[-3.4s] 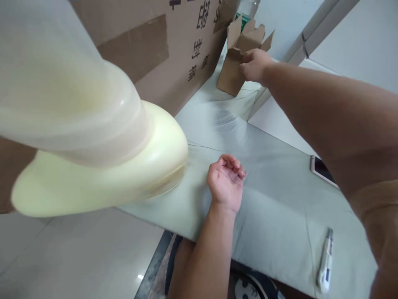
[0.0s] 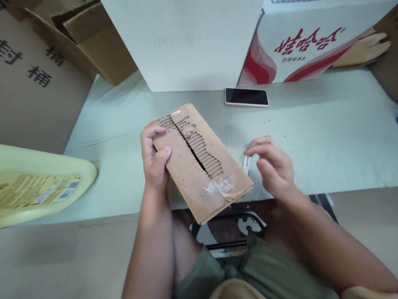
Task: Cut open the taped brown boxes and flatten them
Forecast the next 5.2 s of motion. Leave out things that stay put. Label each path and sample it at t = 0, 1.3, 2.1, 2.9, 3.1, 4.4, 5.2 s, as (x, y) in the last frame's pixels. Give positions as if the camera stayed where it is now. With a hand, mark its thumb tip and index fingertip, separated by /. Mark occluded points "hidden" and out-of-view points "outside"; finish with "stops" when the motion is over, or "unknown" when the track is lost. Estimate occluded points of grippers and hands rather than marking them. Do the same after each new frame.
brown cardboard box with torn surface: (199, 162) (199, 160) (199, 163) (187, 156) (184, 153) (205, 149) (213, 149)
white utility knife: (247, 164) (311, 217) (303, 231) (251, 151) (246, 152) hidden hidden
left hand: (170, 147)/(162, 134) (170, 148)/(164, 132) (171, 147)/(167, 134) (144, 140)/(140, 131) (137, 136)/(137, 132) (148, 146)/(157, 158) (175, 158)/(183, 160)
right hand: (249, 158)/(241, 158) (246, 204)/(243, 198) (249, 203)/(242, 208) (252, 149)/(243, 136) (244, 151)/(236, 152) (257, 140)/(256, 132) (255, 142)/(260, 157)

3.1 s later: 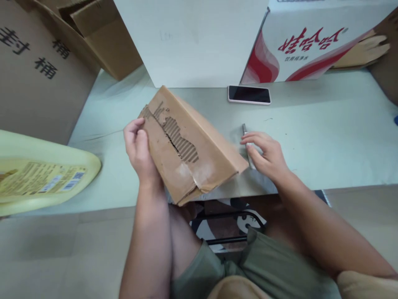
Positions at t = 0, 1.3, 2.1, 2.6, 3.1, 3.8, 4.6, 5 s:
brown cardboard box with torn surface: (188, 145) (213, 137) (221, 136) (218, 138) (208, 137) (207, 125) outside outside
left hand: (144, 127)/(143, 124) (155, 136)/(163, 149) (181, 149)/(188, 152) unknown
right hand: (247, 146)/(238, 147) (260, 134)/(259, 127) (259, 135)/(262, 151) (266, 134)/(259, 135) (270, 137)/(261, 134) (260, 142)/(255, 150) outside outside

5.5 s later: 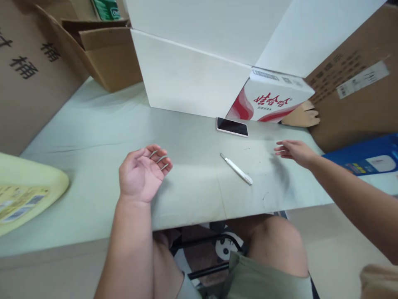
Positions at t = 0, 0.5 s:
left hand: (145, 150)/(154, 150) (104, 159)/(115, 158)
right hand: (280, 143)/(277, 145) (172, 119)/(166, 118)

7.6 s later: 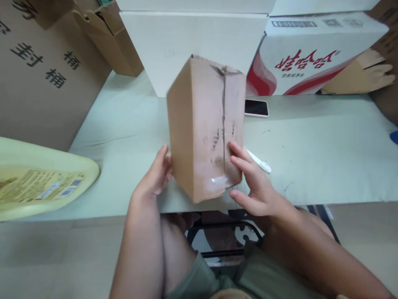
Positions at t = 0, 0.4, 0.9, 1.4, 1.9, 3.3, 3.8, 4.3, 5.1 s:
brown taped cardboard box: (205, 129) (213, 150) (192, 166) (192, 166) (209, 159) (249, 158) hidden hidden (244, 148)
white utility knife: (259, 161) (259, 161) (259, 161) (259, 161) (290, 160) outside outside (320, 173) (299, 163)
left hand: (171, 145)/(188, 161) (173, 149)/(173, 159) (168, 155)/(155, 128) (163, 152)/(152, 134) (182, 150)/(166, 136) (229, 147)/(213, 136) unknown
right hand: (229, 192)/(229, 157) (244, 182)/(234, 168) (224, 205)/(212, 190) (252, 158)/(252, 150) (281, 163)/(268, 155) (335, 220)/(335, 229) (350, 227)/(344, 231) (295, 160)/(290, 151) (285, 169)/(279, 169)

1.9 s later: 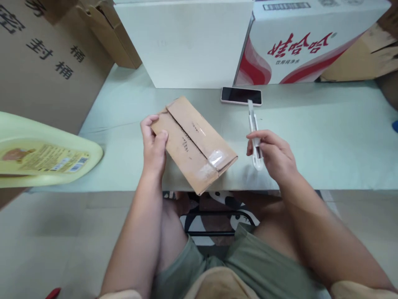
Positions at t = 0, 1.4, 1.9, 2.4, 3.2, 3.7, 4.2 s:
brown taped cardboard box: (194, 143) (233, 143) hidden hidden (224, 131) (216, 130) (221, 138)
white utility knife: (254, 137) (366, 237) (382, 231) (296, 156) (276, 146) stops
left hand: (166, 132)/(154, 120) (210, 129)/(198, 121) unknown
right hand: (258, 146)/(247, 138) (294, 192)/(290, 198) (303, 196)/(298, 200) (276, 145)/(273, 138) (266, 154)/(261, 154) (250, 164)/(244, 140) (251, 166)/(252, 133)

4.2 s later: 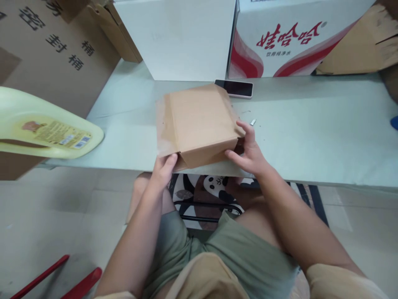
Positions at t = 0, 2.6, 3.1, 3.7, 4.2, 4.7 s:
brown taped cardboard box: (199, 125) (215, 199) (200, 181) (197, 173) (180, 132) (377, 77)
left hand: (174, 153)/(179, 143) (172, 168)/(162, 163) unknown
right hand: (226, 152)/(230, 121) (226, 152)/(224, 153) (231, 146)/(231, 151) (241, 132)/(236, 137) (218, 152)/(220, 158) (340, 140)/(374, 142)

